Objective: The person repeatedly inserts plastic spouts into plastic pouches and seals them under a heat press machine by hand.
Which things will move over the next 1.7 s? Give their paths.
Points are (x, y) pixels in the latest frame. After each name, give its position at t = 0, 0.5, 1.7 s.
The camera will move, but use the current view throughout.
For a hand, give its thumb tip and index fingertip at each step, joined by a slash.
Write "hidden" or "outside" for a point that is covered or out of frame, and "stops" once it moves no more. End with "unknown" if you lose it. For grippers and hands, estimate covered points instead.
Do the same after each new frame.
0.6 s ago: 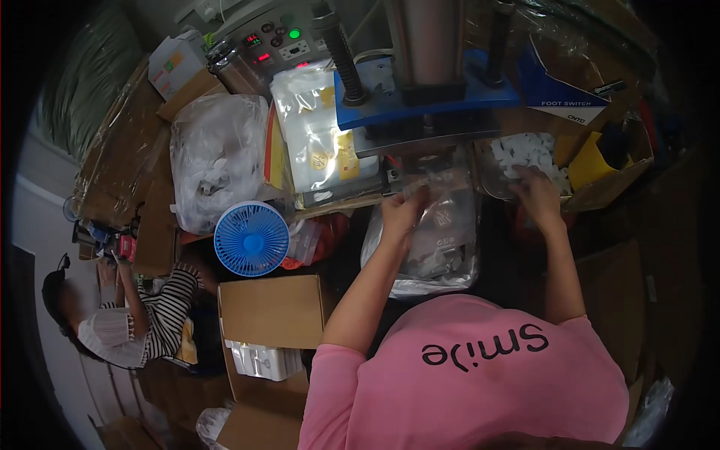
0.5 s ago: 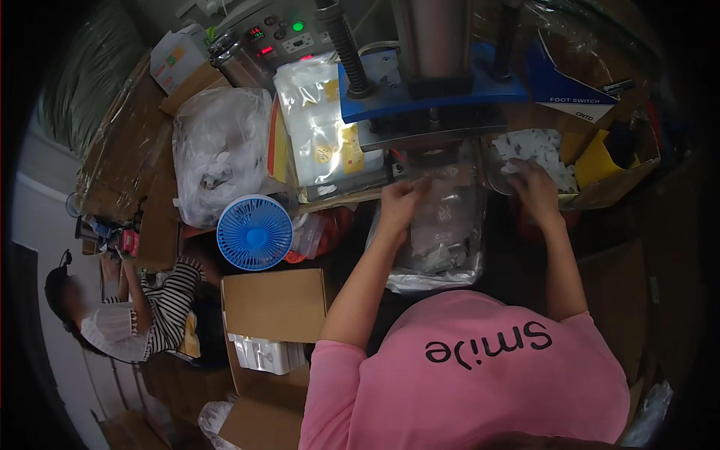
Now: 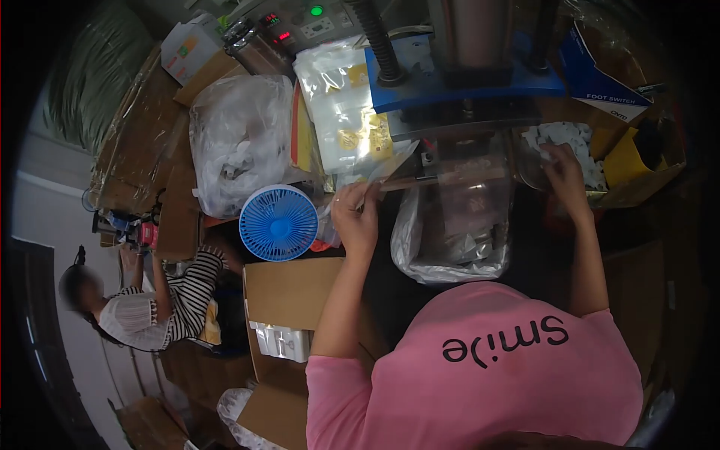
clear printed plastic pouch: (381, 170) (471, 230) (469, 186)
clear printed plastic pouch: hidden (377, 143) (408, 180)
small white plastic spout: (544, 155) (480, 196) hidden
left hand: (376, 194)/(373, 185) (457, 224)/(456, 225) (397, 201)/(398, 202)
right hand: (544, 163)/(543, 151) (485, 204)/(480, 188) (541, 161)/(540, 148)

